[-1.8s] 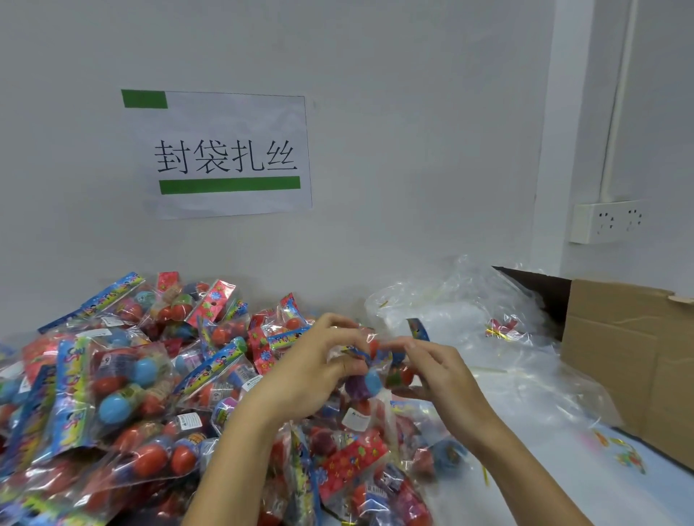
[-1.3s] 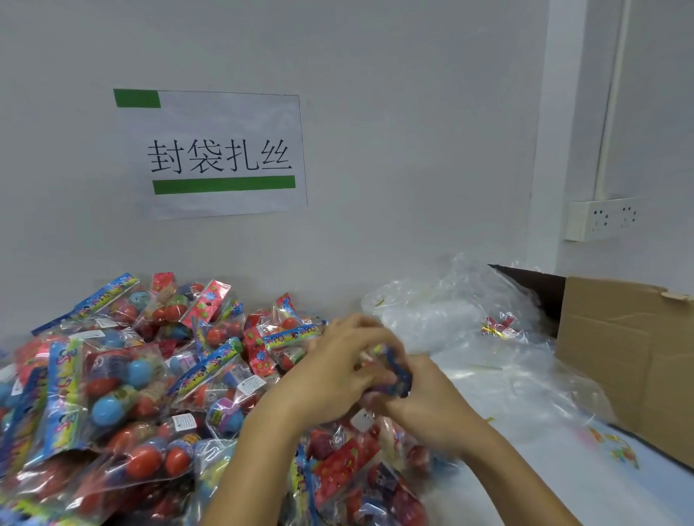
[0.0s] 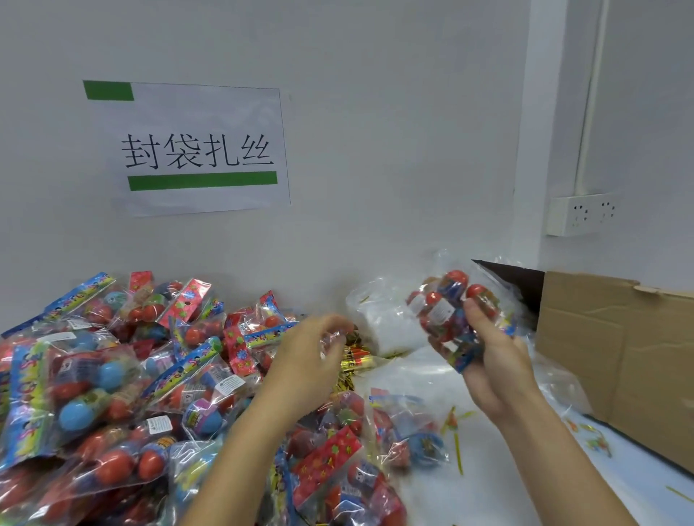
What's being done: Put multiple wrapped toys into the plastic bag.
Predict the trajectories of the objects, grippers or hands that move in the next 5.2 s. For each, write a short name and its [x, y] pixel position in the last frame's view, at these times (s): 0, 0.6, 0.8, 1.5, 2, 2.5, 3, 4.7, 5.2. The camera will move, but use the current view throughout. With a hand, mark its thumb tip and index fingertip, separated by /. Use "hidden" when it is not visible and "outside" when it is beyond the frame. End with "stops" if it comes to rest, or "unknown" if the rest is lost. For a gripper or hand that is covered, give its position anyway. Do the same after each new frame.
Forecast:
bunch of blue-header toy egg packs: [458, 314] [470, 308] [473, 296] [459, 309] [403, 370] [426, 349] [423, 333] hidden hidden
clear plastic bag: [455, 407] [428, 374] [410, 336] [388, 324] [380, 326] [354, 330] [353, 329] [418, 357] [425, 362]
left hand: [344, 329]/[361, 323] [382, 333]/[387, 340] [359, 284]/[364, 290] [327, 349]/[318, 306] [332, 320]/[337, 331] [312, 333]/[312, 339] [314, 321]/[311, 299] [428, 336]/[400, 356] [419, 370]/[418, 406]
right hand: [461, 304]/[452, 298] [489, 294]/[465, 280] [507, 288]/[467, 271] [484, 297]/[456, 285] [421, 368]/[394, 355] [434, 359]/[422, 341] [413, 344]/[408, 322] unknown

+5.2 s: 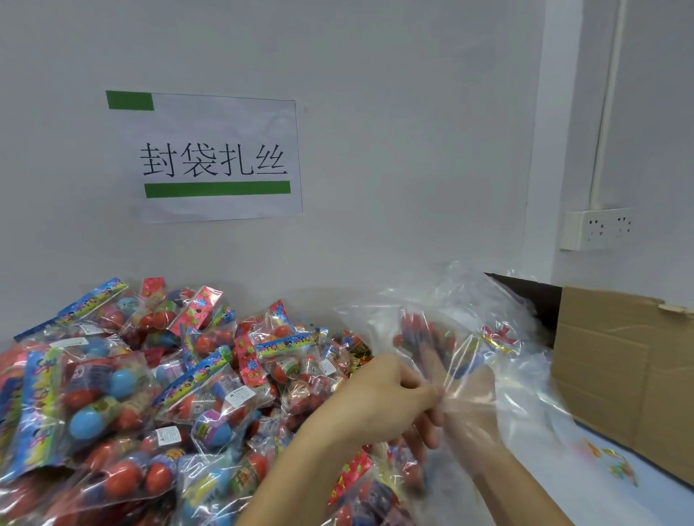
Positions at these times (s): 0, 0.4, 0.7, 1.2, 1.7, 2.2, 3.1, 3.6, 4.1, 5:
bunch of blue-header toy egg packs: hidden [441, 348] [415, 342] [423, 337] [399, 378] [393, 385] [455, 371] [445, 397] [440, 385] [429, 396]
clear plastic bag: [445, 380] [455, 381] [437, 377] [441, 375] [428, 410] [427, 412] [478, 390] [471, 410] [468, 404] [474, 434]
left hand: [436, 387]/[435, 424] [345, 314]/[342, 340] [380, 372]/[373, 351] [369, 365]/[358, 353] [406, 348]/[414, 342] [366, 323]/[378, 308] [361, 335]/[351, 313] [364, 341]/[371, 327] [423, 399]/[445, 382] [393, 401]/[414, 391]

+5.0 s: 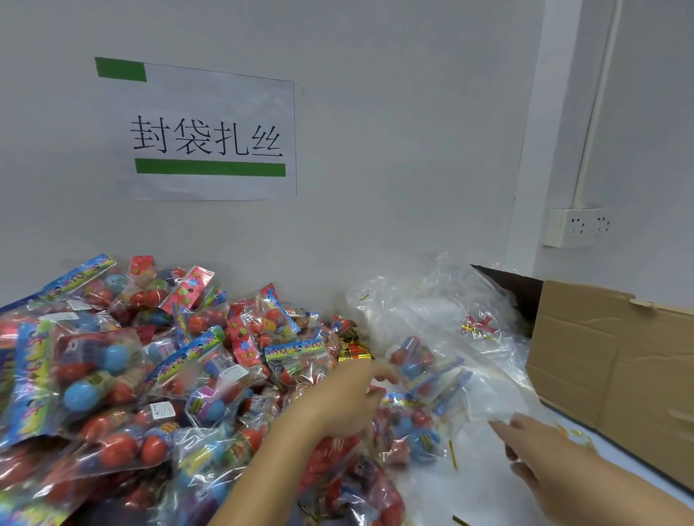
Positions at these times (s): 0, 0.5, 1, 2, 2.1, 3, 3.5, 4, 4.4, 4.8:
bunch of red-header toy egg packs: hidden hidden outside [334, 411] [337, 413] [343, 333] [359, 341] [368, 364] [370, 362] [374, 345]
left hand: [382, 382]/[402, 374] [319, 319]/[346, 318] [323, 313]/[343, 309] [355, 407]/[335, 379] [349, 419]/[335, 369] [305, 307]/[296, 299] [352, 315]/[352, 321] [381, 349]/[378, 315] [384, 335]/[362, 314] [383, 330]/[357, 321]
right hand: [484, 434]/[461, 404] [364, 490]/[353, 484] outside/[240, 509] [344, 359]/[355, 357] [350, 355]/[358, 356] [379, 353]/[401, 344] [366, 359]/[376, 357] [352, 378]/[372, 317] [360, 366]/[363, 349] [372, 337]/[374, 350]

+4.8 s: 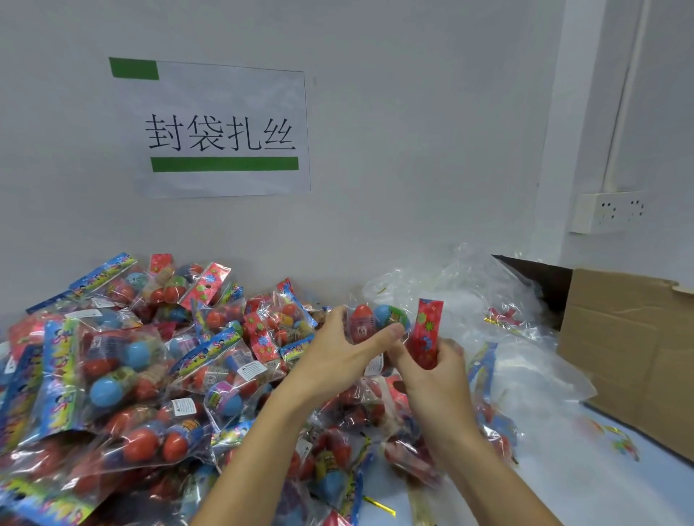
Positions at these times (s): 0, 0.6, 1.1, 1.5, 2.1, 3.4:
clear plastic bag: [515, 412] [515, 412] [515, 412] [515, 412] [534, 387] [489, 371]
bunch of red-header toy egg packs: [393, 338] [389, 349] [472, 301] [693, 355] [653, 455] [534, 382]
left hand: [402, 322]/[375, 315] [378, 322]/[370, 319] [405, 283]/[394, 274] [600, 429]/[628, 395] [500, 357]/[497, 361] [453, 408]/[504, 325]
right hand: [390, 330]/[393, 344] [387, 337]/[376, 327] [469, 286]/[460, 286] outside/[668, 332] [620, 453]/[602, 458] [514, 343]/[512, 375]

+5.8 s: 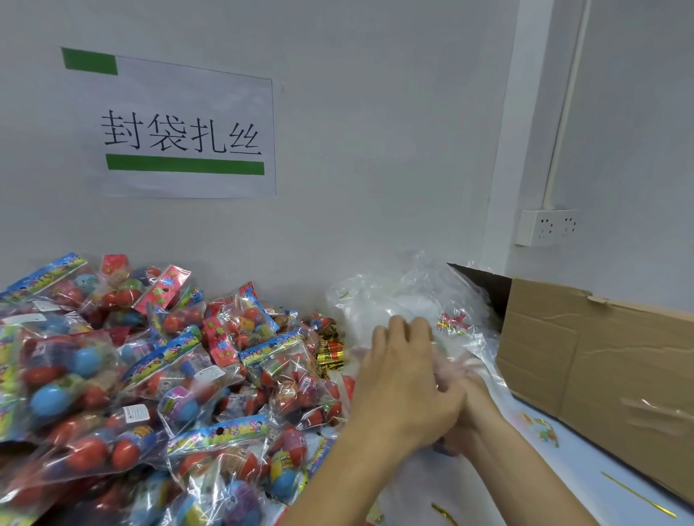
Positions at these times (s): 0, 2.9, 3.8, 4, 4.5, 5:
bunch of blue-header toy egg packs: hidden hidden hidden [368, 364] [353, 361] [346, 353]
clear plastic bag: [439, 374] hidden [387, 349] [377, 345] [356, 338] [339, 323]
bunch of red-header toy egg packs: [447, 385] hidden [379, 331] [363, 332] [346, 331] [329, 324]

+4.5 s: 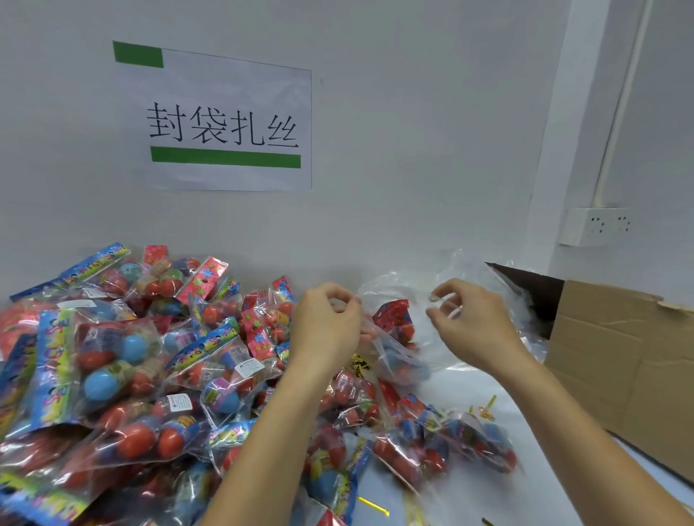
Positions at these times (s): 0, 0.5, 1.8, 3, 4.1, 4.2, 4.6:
bunch of blue-header toy egg packs: [395, 360] [388, 352] [393, 375] [430, 385] [429, 388] [427, 391] [428, 398]
clear plastic bag: [399, 336] [382, 320] [389, 332] [416, 357] [420, 370] [420, 374] [420, 385]
bunch of red-header toy egg packs: [388, 329] [372, 320] [370, 342] [394, 369] [397, 374] [396, 377] [396, 384]
left hand: [354, 297]/[360, 302] [318, 264]/[331, 277] [322, 258]/[332, 267] [354, 292]/[362, 305] [373, 298]/[371, 328] [365, 300]/[374, 311] [357, 301]/[369, 297]
right hand: [425, 307]/[428, 298] [409, 246]/[404, 242] [415, 234]/[451, 224] [451, 260]/[434, 246] [399, 290]/[376, 306] [411, 304]/[388, 319] [407, 339]/[395, 359]

